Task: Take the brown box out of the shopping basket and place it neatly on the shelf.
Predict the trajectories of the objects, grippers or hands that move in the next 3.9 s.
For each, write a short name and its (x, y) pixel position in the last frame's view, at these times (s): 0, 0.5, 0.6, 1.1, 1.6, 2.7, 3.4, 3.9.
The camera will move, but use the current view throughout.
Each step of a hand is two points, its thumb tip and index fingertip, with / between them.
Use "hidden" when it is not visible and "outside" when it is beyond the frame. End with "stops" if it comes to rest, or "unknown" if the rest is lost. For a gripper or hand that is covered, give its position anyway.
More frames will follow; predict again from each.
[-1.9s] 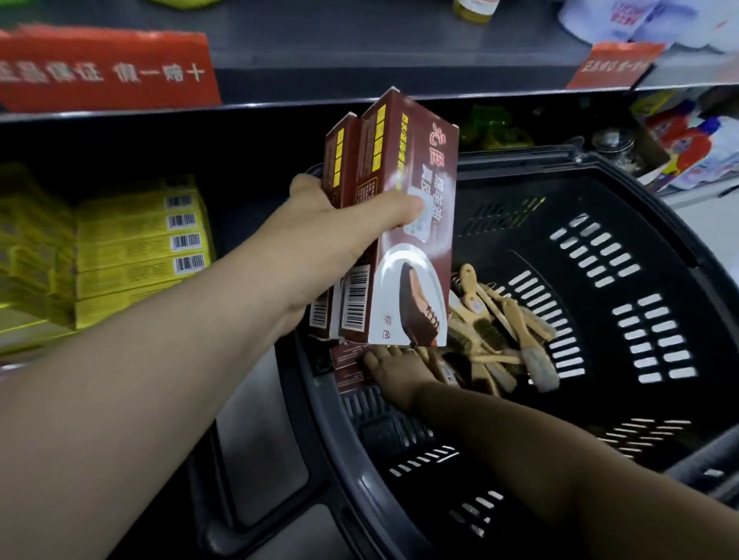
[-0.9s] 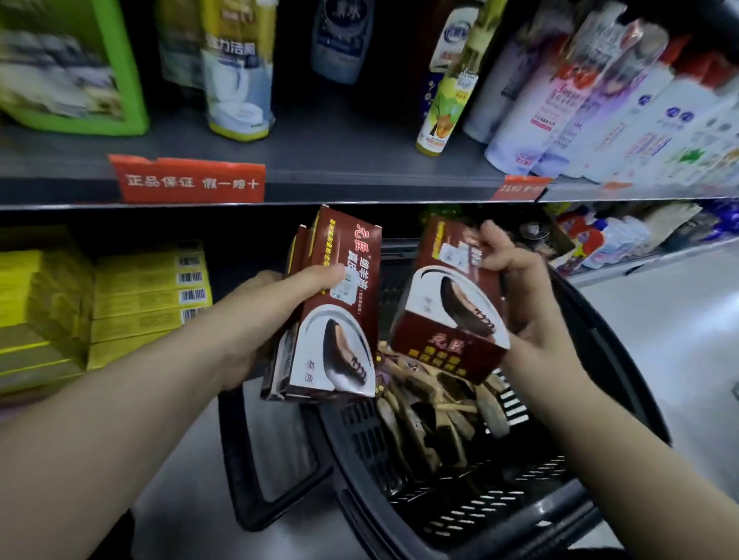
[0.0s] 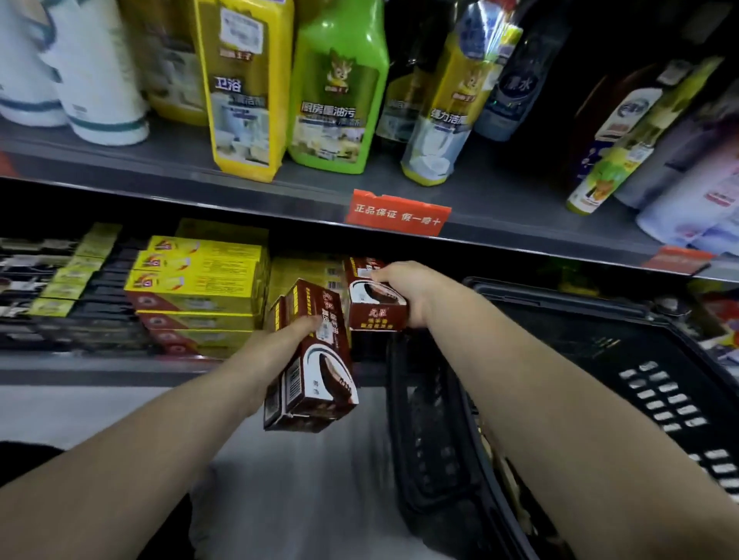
brown shoe polish box: (374, 296) (395, 328) (404, 340) (387, 325) (379, 335) (389, 334) stops
brown shoe polish box: (277, 364) (287, 327) (289, 326) (293, 302) (290, 302) (381, 317) (384, 318) (386, 319)
brown shoe polish box: (320, 350) (324, 331) (325, 330) (321, 320) (317, 322) (311, 324) (369, 304) (378, 311)
black plastic shopping basket: (589, 433) (581, 430) (598, 439) (610, 456) stops
left hand: (326, 320)/(314, 346) (333, 297)/(286, 309) (335, 296)/(288, 307) (335, 286)/(297, 289) (332, 287)/(297, 290) (310, 279)/(298, 286) (350, 287)/(346, 294) (357, 302)/(363, 299)
right hand: (364, 278)/(360, 284) (389, 328)/(395, 326) (399, 338)/(404, 330) (397, 340)/(385, 316) (389, 351)/(372, 326) (381, 328)/(377, 305) (371, 283)/(366, 285) (384, 311)/(374, 295)

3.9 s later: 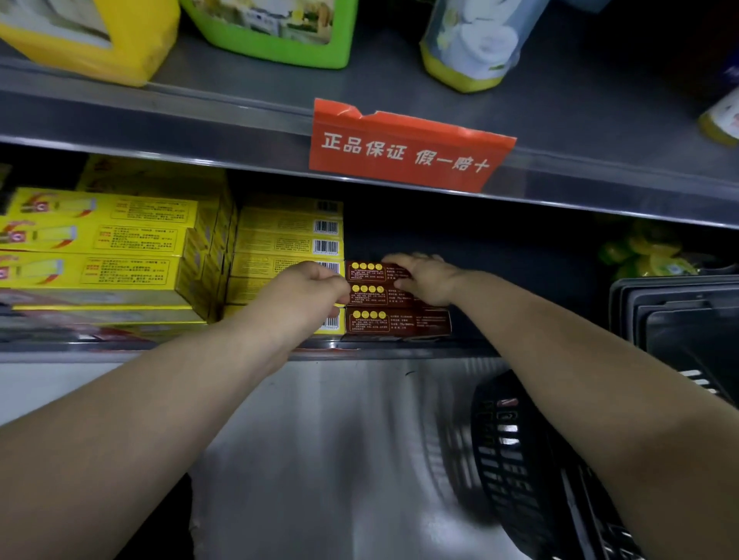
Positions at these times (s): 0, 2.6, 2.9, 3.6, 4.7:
brown shoe polish box: hidden (653, 368) (656, 369) (503, 364) (303, 289)
brown shoe polish box: hidden hidden (567, 396) (615, 396) (385, 251)
left hand: (346, 287)/(355, 284) (696, 338)/(651, 325) (694, 340)/(654, 326) (528, 331)/(503, 326) (314, 266)/(285, 256)

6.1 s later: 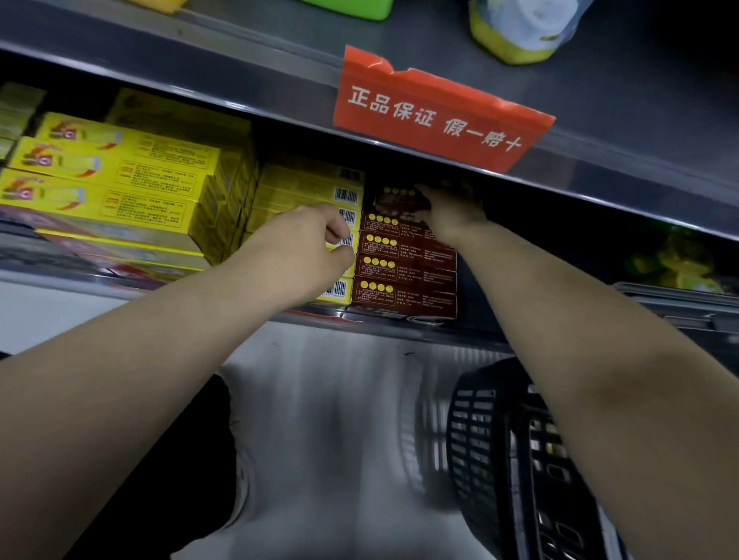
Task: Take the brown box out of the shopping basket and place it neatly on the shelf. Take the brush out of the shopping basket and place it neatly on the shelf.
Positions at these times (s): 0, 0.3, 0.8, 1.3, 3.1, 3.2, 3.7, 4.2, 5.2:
wooden double-sided shoe brush: hidden hidden hidden hidden (692, 405) (680, 397) (673, 393) (658, 394) (667, 407)
slim wooden brush with black bristles: hidden hidden hidden hidden (564, 479) (596, 463) (696, 426) (683, 419) (704, 400)
left hand: (352, 240)/(350, 230) (358, 246)/(357, 231) (474, 294)/(477, 271) (730, 515)/(717, 485) (679, 422)/(668, 426) (674, 416)/(656, 417) (681, 459)/(686, 433) (666, 428)/(677, 428) (725, 436)/(718, 455)
right hand: (415, 207)/(416, 180) (401, 221)/(409, 189) (465, 247)/(456, 227) (712, 467)/(699, 459) (603, 515)/(594, 502) (655, 518)/(619, 471) (655, 432)/(651, 423) (648, 443)/(626, 439) outside/(738, 524)

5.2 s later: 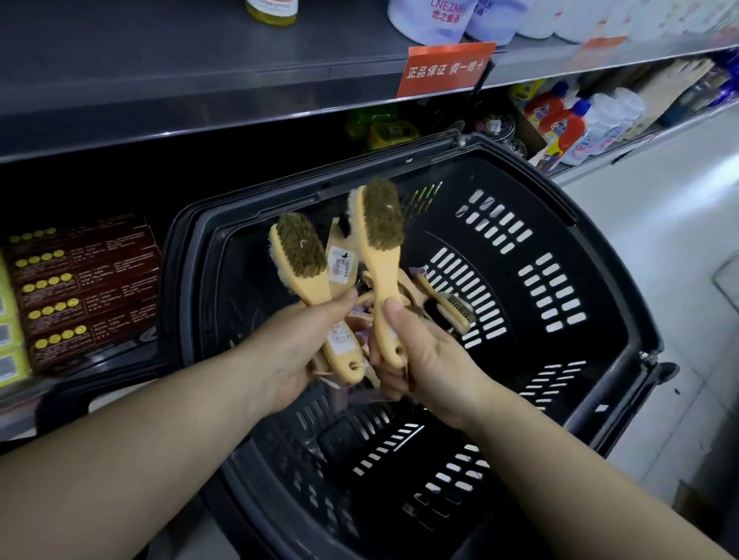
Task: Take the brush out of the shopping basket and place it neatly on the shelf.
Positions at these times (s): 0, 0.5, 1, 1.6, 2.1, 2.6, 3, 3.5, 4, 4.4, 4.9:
wooden double-sided shoe brush: (315, 294) (313, 297) (313, 313) (314, 301) (344, 327) (335, 312) (299, 310) (318, 307) (334, 299) (338, 295) (349, 293)
wooden double-sided shoe brush: (383, 266) (349, 284) (353, 307) (365, 280) (381, 332) (372, 319) (335, 318) (350, 311) (367, 297) (370, 293) (386, 297)
wooden double-sided shoe brush: (443, 300) (443, 300) (440, 299) (441, 324) (413, 345) (402, 307) (361, 303) (376, 308) (395, 298) (398, 289) (415, 288)
wooden double-sided shoe brush: hidden hidden hidden hidden hidden hidden hidden hidden (449, 338) (426, 323) (434, 300)
left hand: (363, 291)/(372, 307) (376, 304)/(379, 318) (365, 338)/(369, 342) (372, 331)/(371, 326) (387, 358)/(392, 368) (378, 366)/(397, 346) (344, 356)/(342, 345) (362, 343)/(372, 349) (388, 331)/(384, 329) (394, 322)/(406, 333) (408, 338)/(412, 326)
right hand: (382, 295)/(368, 362) (346, 314)/(327, 350) (449, 316)/(452, 302) (497, 300)/(472, 294) (462, 332)/(447, 298) (410, 257)/(396, 238) (392, 324)/(398, 322) (399, 357)/(402, 344) (460, 353)/(438, 336) (431, 333)/(413, 314) (409, 336)/(408, 306)

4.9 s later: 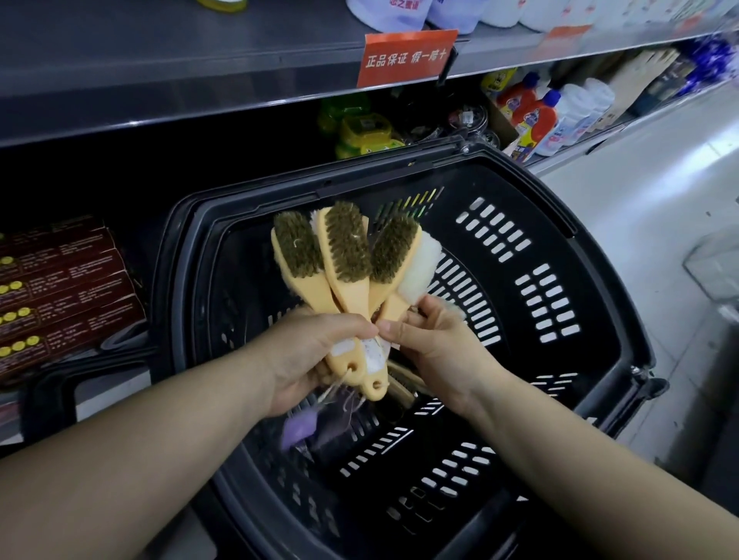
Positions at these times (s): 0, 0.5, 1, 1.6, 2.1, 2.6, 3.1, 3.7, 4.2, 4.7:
wooden double-sided shoe brush: (314, 291) (312, 281) outside outside outside outside outside outside outside outside
wooden double-sided shoe brush: (352, 293) (357, 290) (87, 276) outside outside outside outside (57, 287) (32, 280) (41, 280)
wooden double-sided shoe brush: (382, 283) (393, 267) (90, 254) outside outside outside outside (56, 255) (147, 245) (172, 257)
wooden double-sided shoe brush: (402, 294) (409, 285) (142, 263) (13, 281) (167, 313) (115, 280) (141, 262) (89, 259) (8, 255) (8, 255)
black plastic shopping basket: (404, 346) (404, 346) (404, 346) (404, 346) (461, 353) (481, 331) (410, 310) stops
left hand: (376, 334)/(380, 322) (384, 338)/(382, 312) (147, 316)/(161, 299) outside outside (17, 377)/outside (33, 336)/(22, 337) (89, 311)/(80, 310) (65, 300)/(51, 305) (77, 293)/(59, 300)
right hand: (376, 333)/(378, 301) (385, 303)/(376, 281) (186, 268)/(161, 261) (97, 279)/(58, 284) (215, 313)/(199, 316) (158, 290)/(147, 292) (164, 279)/(170, 272) (89, 263)/(75, 281) (158, 257)/(146, 247) (187, 274)/(186, 268)

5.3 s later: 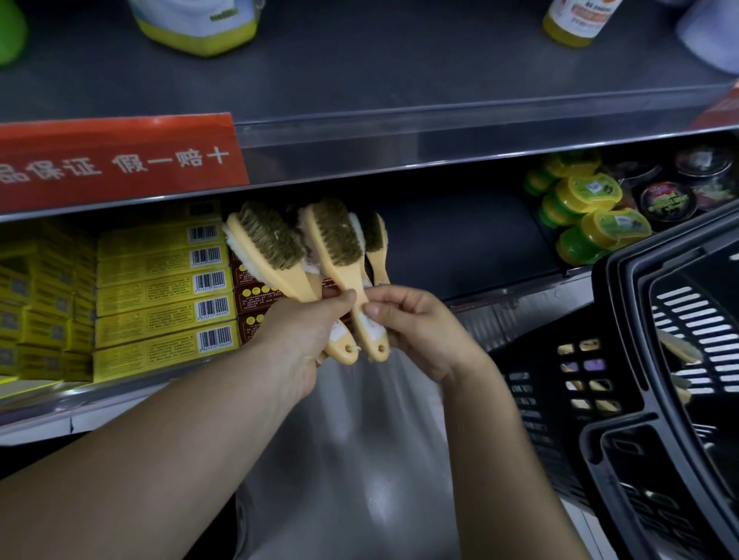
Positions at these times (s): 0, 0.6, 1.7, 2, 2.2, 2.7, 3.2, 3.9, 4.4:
wooden double-sided shoe brush: (289, 278) (296, 272) (320, 270) (335, 269) (336, 266) (448, 254) (448, 258) (462, 259) (462, 259)
slim wooden brush with black bristles: (313, 275) (324, 255) (420, 255) stops
wooden double-sided shoe brush: (349, 277) (397, 257) stops
black plastic shopping basket: (652, 381) (652, 381) (652, 381) (652, 381) (652, 381) (652, 381) (652, 381) outside outside
left hand: (357, 291)/(352, 293) (333, 262)/(336, 282) (332, 266)/(345, 276) (349, 275)/(357, 271) (355, 277)/(360, 268) (359, 275)/(370, 271) (388, 283)/(406, 276) (686, 383)/(690, 370) outside/(699, 390)
right hand: (364, 306)/(350, 298) (398, 275)/(401, 272) (422, 268)/(419, 287) (424, 266)/(425, 263) (356, 307)/(341, 308) (446, 273)/(438, 279) (455, 276)/(457, 267) (679, 383)/(670, 378) (628, 397)/(620, 391)

